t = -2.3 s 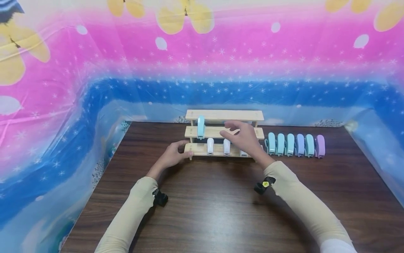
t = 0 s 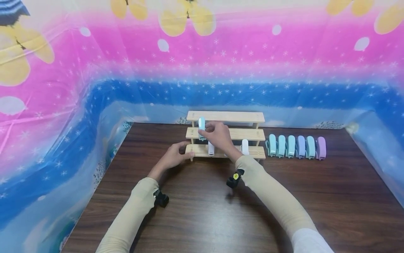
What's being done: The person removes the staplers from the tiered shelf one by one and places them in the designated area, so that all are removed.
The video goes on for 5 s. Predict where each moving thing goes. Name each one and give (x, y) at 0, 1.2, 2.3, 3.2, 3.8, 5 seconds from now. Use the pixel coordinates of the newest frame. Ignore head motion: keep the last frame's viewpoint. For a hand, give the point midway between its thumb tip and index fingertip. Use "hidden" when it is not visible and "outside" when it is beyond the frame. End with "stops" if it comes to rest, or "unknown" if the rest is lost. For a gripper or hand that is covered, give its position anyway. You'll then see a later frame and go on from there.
mint green stapler: (202, 129) (211, 124) (231, 122) (249, 123) (264, 125) (293, 131)
right hand: (198, 129) (207, 126) (226, 124) (243, 125) (257, 125) (284, 130)

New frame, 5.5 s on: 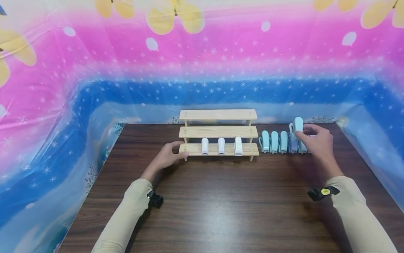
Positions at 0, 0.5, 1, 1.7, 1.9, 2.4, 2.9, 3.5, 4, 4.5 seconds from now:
mint green stapler: (298, 129) (314, 130) (327, 130) (327, 139) (326, 141) (324, 143) stops
right hand: (290, 128) (305, 129) (317, 130) (318, 138) (318, 140) (317, 141) (317, 141) (317, 135) (304, 130) (276, 134)

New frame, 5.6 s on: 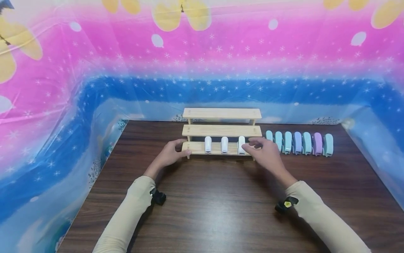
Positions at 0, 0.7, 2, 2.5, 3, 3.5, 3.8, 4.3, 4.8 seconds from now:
small white stapler: (242, 145) (241, 145) (241, 144) (247, 144) (258, 146) (270, 151) (276, 154) (284, 161) (286, 165)
right hand: (240, 141) (236, 143) (236, 144) (241, 143) (252, 145) (263, 148) (270, 151) (277, 158) (278, 161)

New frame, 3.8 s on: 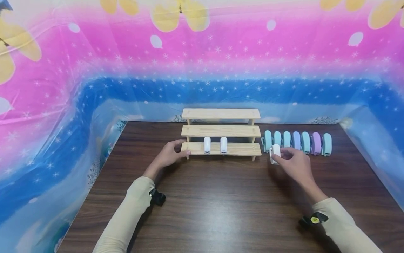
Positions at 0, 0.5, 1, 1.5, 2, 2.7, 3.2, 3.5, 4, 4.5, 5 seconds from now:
small white stapler: (275, 154) (283, 161) (284, 164) stops
right hand: (269, 151) (276, 157) (277, 161) (279, 159) (277, 152) (250, 142) (230, 144) (224, 143) (220, 142) stops

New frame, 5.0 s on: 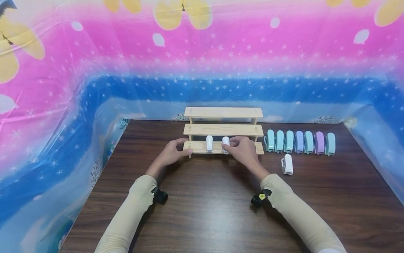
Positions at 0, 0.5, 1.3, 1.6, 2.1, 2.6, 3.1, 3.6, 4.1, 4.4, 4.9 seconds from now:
small white stapler: (225, 144) (230, 143) (250, 144) (262, 145) (286, 148) (300, 154) (302, 161) (300, 165) stops
right hand: (221, 142) (225, 142) (244, 141) (256, 142) (279, 144) (293, 150) (295, 156) (292, 161) (293, 160) (295, 152) (278, 145)

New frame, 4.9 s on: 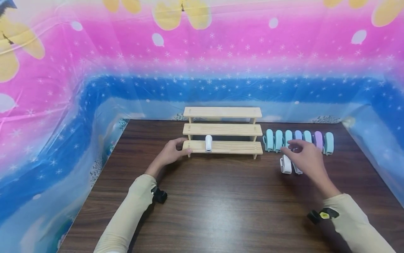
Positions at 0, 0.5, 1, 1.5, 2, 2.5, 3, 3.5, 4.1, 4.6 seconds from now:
small white stapler: (208, 143) (208, 143) (208, 143) (208, 143) (208, 143) (209, 143) (209, 143) (209, 143) (212, 144) (218, 142)
right hand: (276, 144) (249, 141) (230, 139) (217, 137) (208, 139) (205, 139) (204, 140) (205, 141) (207, 142) (213, 139)

